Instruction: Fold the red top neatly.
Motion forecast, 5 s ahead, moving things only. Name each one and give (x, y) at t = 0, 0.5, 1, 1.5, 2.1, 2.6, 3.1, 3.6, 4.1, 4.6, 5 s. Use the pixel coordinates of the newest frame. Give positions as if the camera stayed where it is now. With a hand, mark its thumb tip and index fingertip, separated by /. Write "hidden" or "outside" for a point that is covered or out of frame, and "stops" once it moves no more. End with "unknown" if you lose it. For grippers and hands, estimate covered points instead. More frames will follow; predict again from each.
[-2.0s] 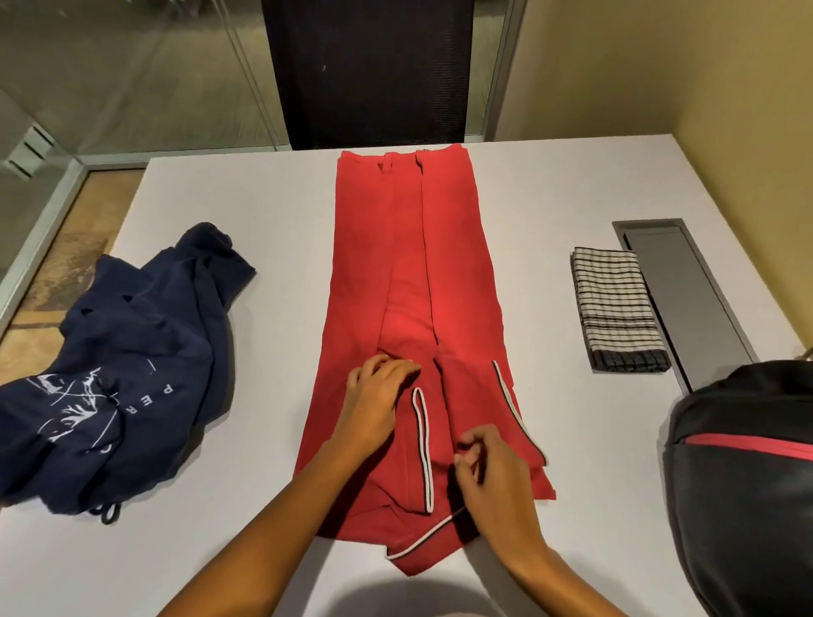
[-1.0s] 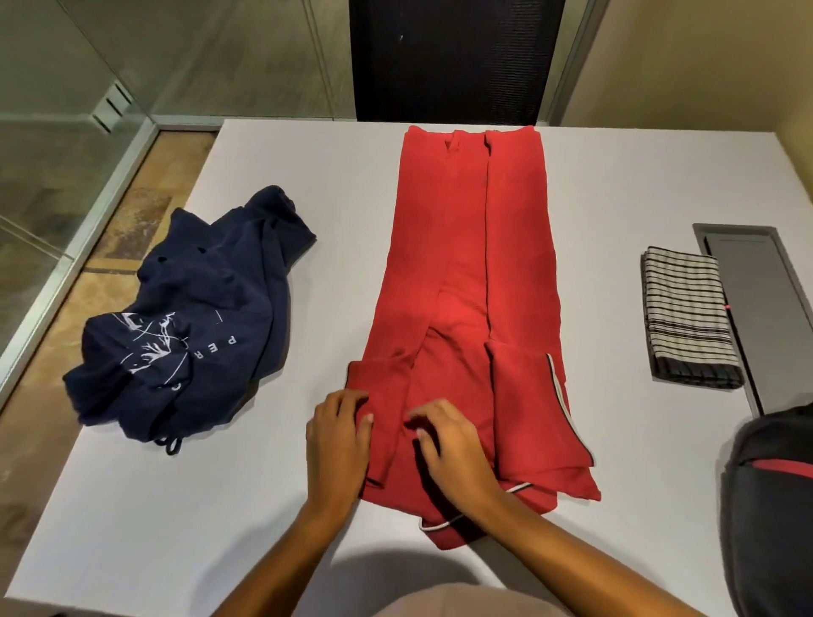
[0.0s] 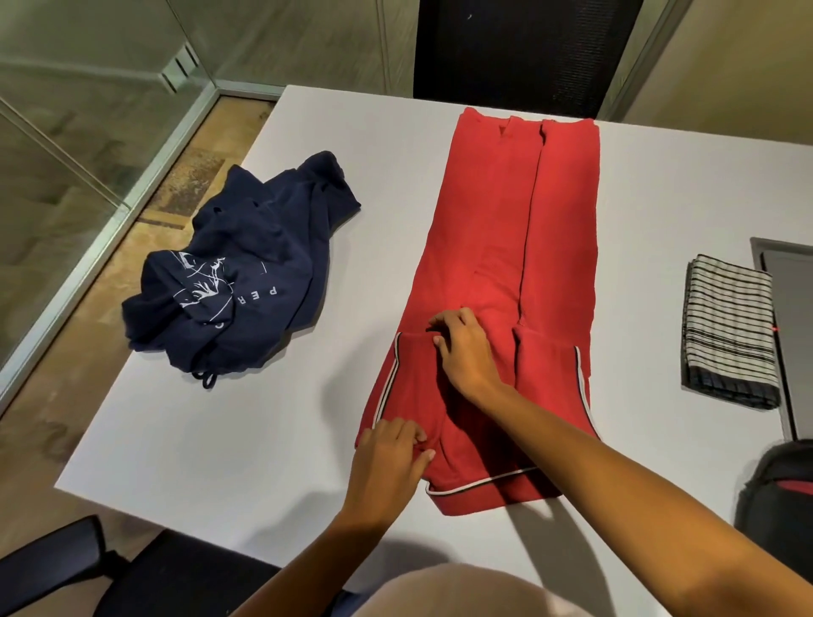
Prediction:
red polo shirt: (502, 299) (499, 308) (502, 333) (499, 356) (507, 353) (497, 357) (496, 353) (500, 353) (510, 376) (499, 353) (498, 352)
left hand: (432, 449)/(424, 442) (462, 470)/(471, 465) (476, 430)/(485, 408) (446, 567)/(445, 532) (414, 537)/(414, 512) (438, 545)/(447, 511) (459, 545)/(474, 486) (482, 512)/(487, 468) (485, 431)/(487, 406) (530, 509)/(538, 456) (507, 507)/(517, 477)
right hand: (443, 338)/(435, 325) (523, 488)/(509, 468) (520, 548)/(516, 542) (573, 552)/(570, 518) (525, 560)/(519, 546) (579, 509)/(603, 493) (626, 491)/(642, 481) (628, 504)/(651, 500) (579, 491)/(584, 500) (560, 456)/(581, 454) (602, 458)/(622, 441)

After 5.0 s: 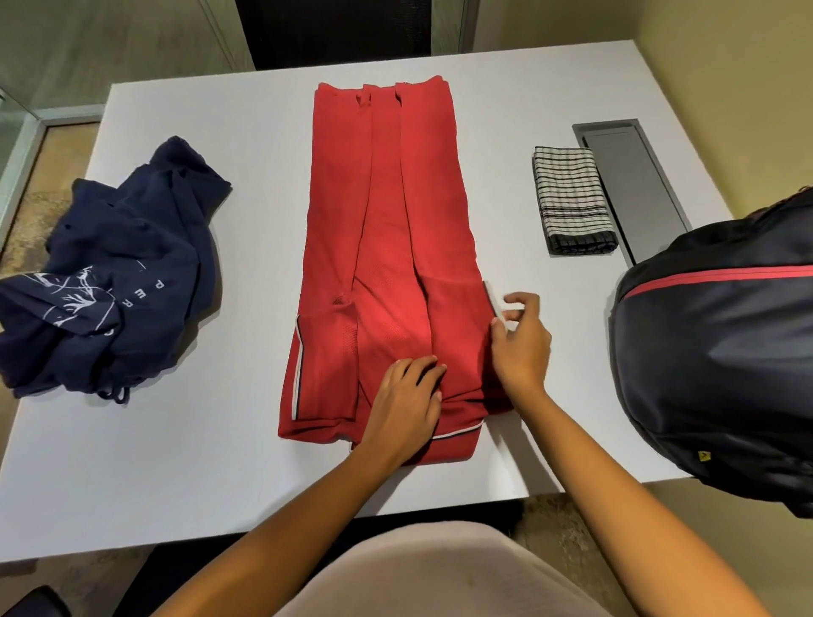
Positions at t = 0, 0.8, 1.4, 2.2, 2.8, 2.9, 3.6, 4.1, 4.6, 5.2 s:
red polo shirt: (389, 267) (388, 267) (382, 262) (380, 266) (379, 274) (378, 274) (377, 279) (379, 277) (375, 277) (373, 278)
left hand: (434, 391)/(438, 367) (423, 386)/(430, 378) (321, 369)/(313, 334) (354, 455)/(359, 436) (374, 468)/(379, 438) (401, 474)/(408, 441) (347, 397)/(343, 391) (351, 372)/(345, 356) (348, 363)/(346, 345) (366, 368)/(367, 341)
right hand: (497, 324)/(507, 305) (467, 358)/(470, 327) (436, 369)/(433, 333) (487, 434)/(454, 409) (480, 426)/(450, 412) (468, 437)/(445, 422) (448, 396)/(454, 380) (462, 366)/(485, 344) (420, 334)/(431, 318) (432, 378)/(437, 332)

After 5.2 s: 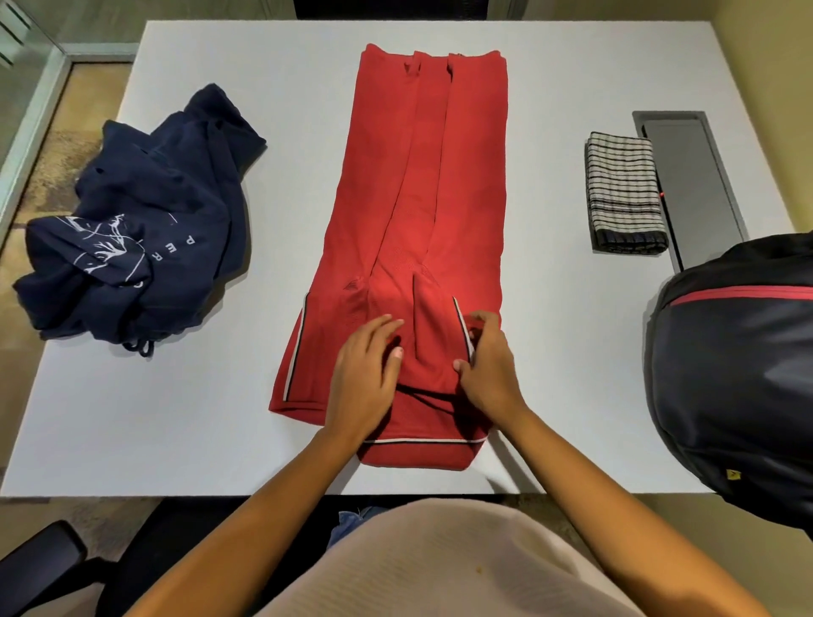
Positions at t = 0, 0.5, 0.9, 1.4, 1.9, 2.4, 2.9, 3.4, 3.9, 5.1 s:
red polo shirt: (412, 257) (413, 255) (414, 254) (414, 256) (415, 255) (421, 261) (422, 261) (425, 255) stops
left hand: (397, 349)/(400, 321) (418, 376)/(423, 353) (427, 393)/(439, 381) (413, 391)/(421, 355) (284, 395)/(317, 358) (314, 405)/(339, 376) (346, 388)/(333, 383) (403, 398)/(386, 359) (319, 387)/(299, 343) (345, 376)/(341, 354)
right hand: (461, 366)/(471, 319) (467, 328)/(480, 330) (483, 310)/(490, 287) (453, 372)/(462, 332) (514, 428)/(458, 393) (512, 422)/(485, 409) (369, 321)/(355, 279) (411, 277)/(397, 269) (410, 312)/(372, 272) (396, 284)/(405, 289)

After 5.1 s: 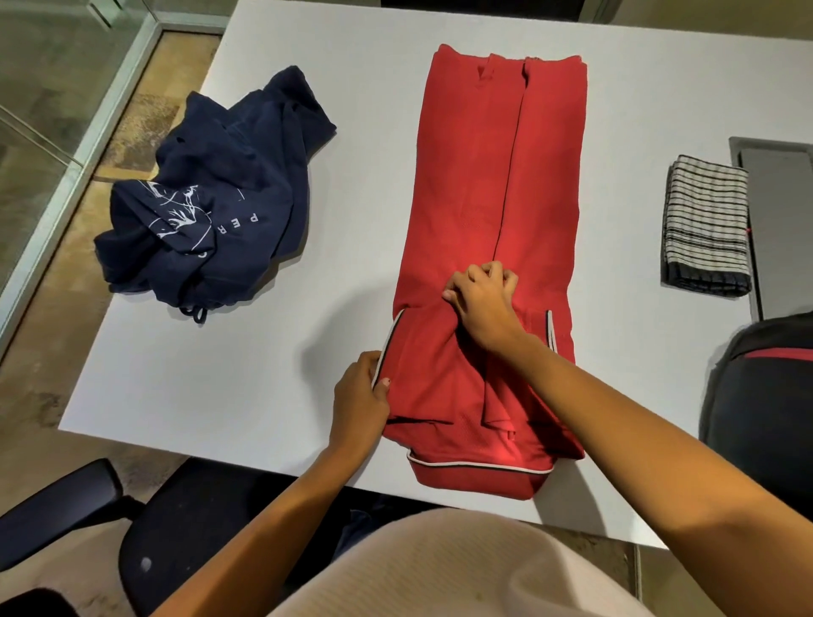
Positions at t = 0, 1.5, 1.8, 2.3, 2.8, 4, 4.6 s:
red polo shirt: (486, 267) (486, 268) (486, 270) (484, 272) (486, 274) (497, 175) (499, 217)
left hand: (383, 374)/(382, 351) (422, 352)/(427, 310) (432, 378)/(429, 335) (366, 377)/(398, 355) (381, 378)/(403, 362) (411, 223)/(402, 225) (429, 225)/(406, 214)
right hand: (446, 289)/(454, 295) (441, 395)/(426, 369) (448, 327)/(461, 295) (566, 425)/(541, 383) (563, 412)/(539, 395) (565, 250)/(571, 250) (570, 247)/(590, 241)

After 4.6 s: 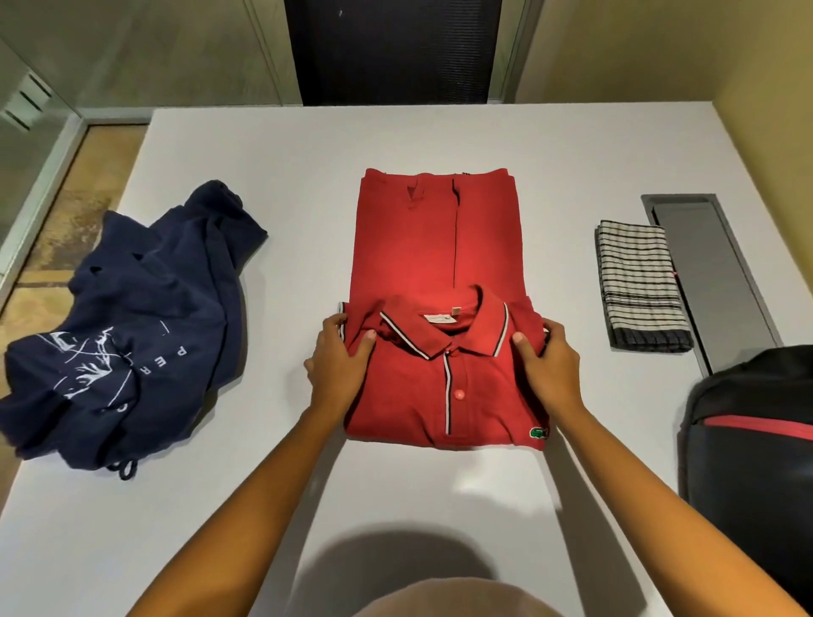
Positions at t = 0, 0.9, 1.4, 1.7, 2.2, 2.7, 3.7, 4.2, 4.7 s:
left hand: (372, 331)/(347, 319) (401, 348)/(393, 311) (360, 404)/(346, 399) (341, 416)/(340, 414) (382, 412)/(360, 373) (366, 323)/(342, 301) (398, 414)/(409, 377) (360, 437)/(377, 404) (350, 279)/(363, 272)
right hand: (517, 333)/(536, 320) (480, 344)/(489, 305) (536, 413)/(539, 409) (551, 412)/(549, 411) (516, 405)/(531, 370) (524, 325)/(543, 311) (485, 429)/(478, 386) (525, 435)/(510, 408) (547, 288)/(542, 276)

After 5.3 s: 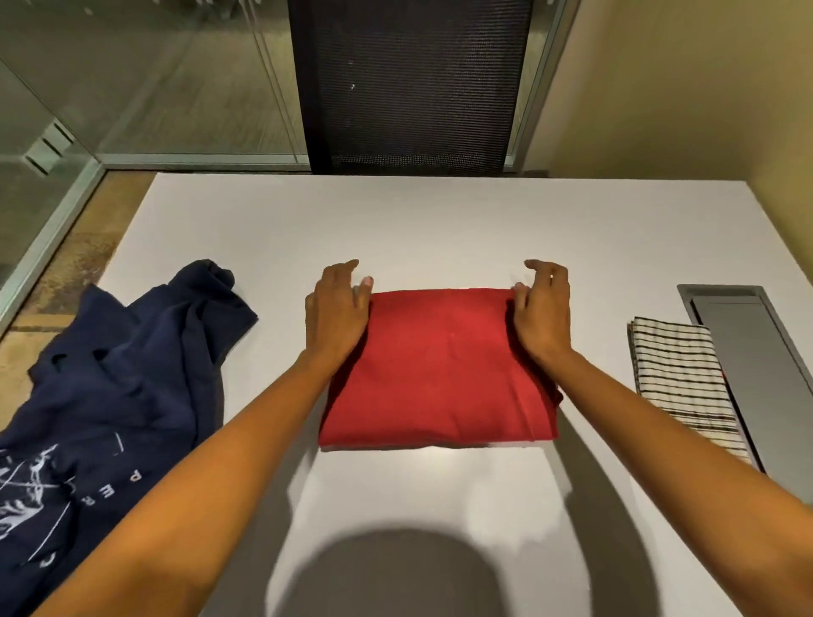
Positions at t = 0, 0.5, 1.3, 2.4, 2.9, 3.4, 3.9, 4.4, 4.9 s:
red polo shirt: (441, 369) (440, 391) (444, 546) (449, 569) (444, 563) (431, 548) (434, 544) (440, 547) (445, 556)
left hand: (369, 285)/(361, 268) (407, 368)/(395, 331) (332, 580)/(326, 575) outside (343, 557)/(321, 558) (317, 503)/(314, 505) (298, 462)/(302, 477) (399, 517)/(383, 465) (397, 577)/(384, 515)
right hand: (516, 289)/(521, 270) (475, 346)/(503, 314) (565, 569)/(577, 559) (604, 584)/(601, 587) (572, 545)/(567, 559) (556, 500)/(545, 488) (558, 450)/(556, 444) (479, 505)/(496, 457) (530, 544)/(546, 493)

